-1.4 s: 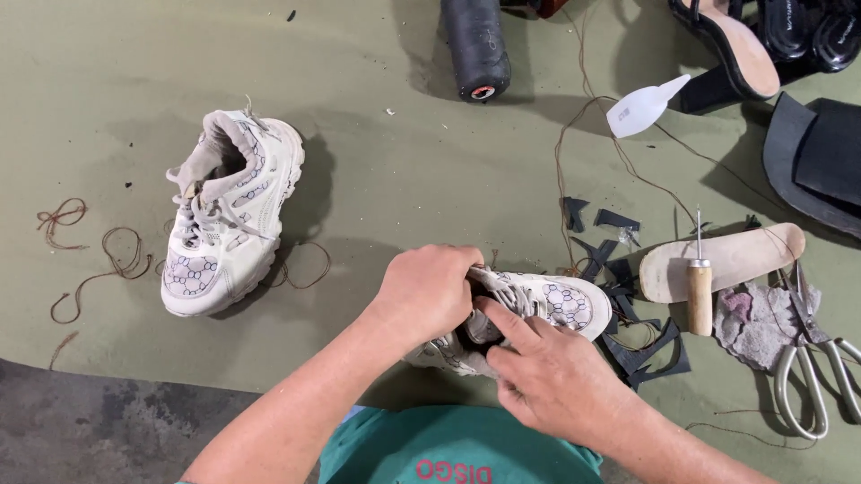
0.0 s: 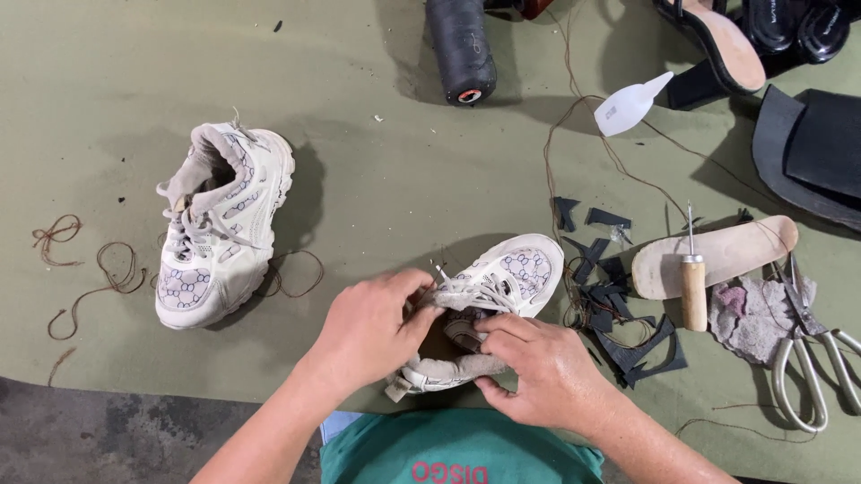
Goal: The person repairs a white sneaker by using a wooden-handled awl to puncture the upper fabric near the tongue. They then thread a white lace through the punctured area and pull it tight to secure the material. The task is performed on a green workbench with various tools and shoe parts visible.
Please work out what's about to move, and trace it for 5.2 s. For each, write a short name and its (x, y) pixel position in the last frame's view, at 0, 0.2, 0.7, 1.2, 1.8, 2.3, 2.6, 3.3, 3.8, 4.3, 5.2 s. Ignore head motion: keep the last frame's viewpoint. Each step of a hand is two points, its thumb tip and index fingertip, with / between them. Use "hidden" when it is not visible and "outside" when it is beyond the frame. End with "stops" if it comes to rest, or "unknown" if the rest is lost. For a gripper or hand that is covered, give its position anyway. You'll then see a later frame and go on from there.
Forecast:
white patterned sneaker: (478, 312) (478, 312) (483, 308) (491, 310) (491, 301) (490, 298) (491, 297) (491, 300) (496, 302) (507, 302) (495, 301)
left hand: (430, 309)/(426, 297) (425, 328)/(385, 339) (449, 302)/(477, 261) (444, 303)/(479, 270) (456, 302)/(476, 259) (453, 301)/(476, 243) (457, 303)/(477, 247) (456, 303)/(469, 256) (430, 332)/(416, 338) (474, 343)/(460, 358) (453, 316)/(440, 325)
right hand: (482, 379)/(491, 356) (482, 379)/(485, 352) (487, 336)/(494, 332) (509, 359)/(507, 347) (508, 300)/(507, 309) (508, 292)/(505, 303) (510, 290)/(506, 299) (505, 308)/(513, 311) (506, 310)/(509, 311) (514, 323)/(518, 323) (508, 320)/(498, 321)

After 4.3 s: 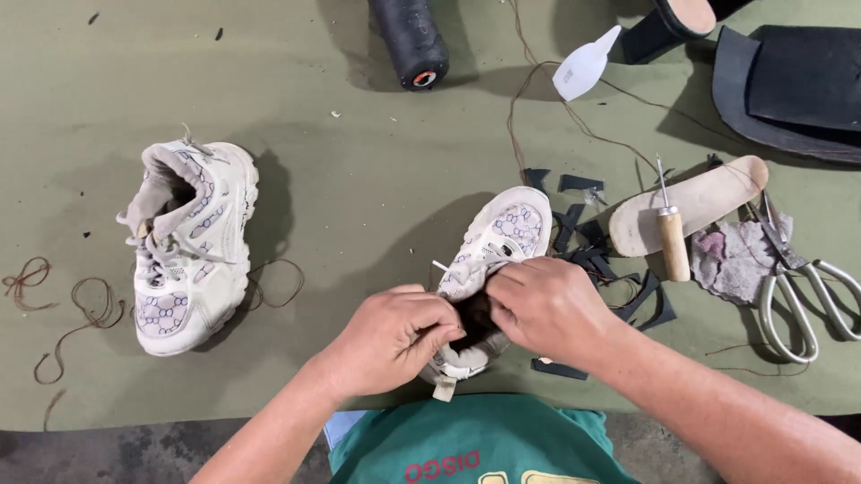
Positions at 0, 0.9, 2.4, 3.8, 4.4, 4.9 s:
left hand: (457, 323)/(446, 340) (437, 300)/(426, 310) (429, 288)/(434, 312) (454, 311)/(443, 326) (460, 308)/(445, 326) (434, 321)/(420, 316)
right hand: (498, 298)/(503, 297) (493, 296)/(484, 298) (502, 289)/(510, 302) (490, 288)/(488, 291) (489, 287)/(488, 286) (475, 289)/(474, 285)

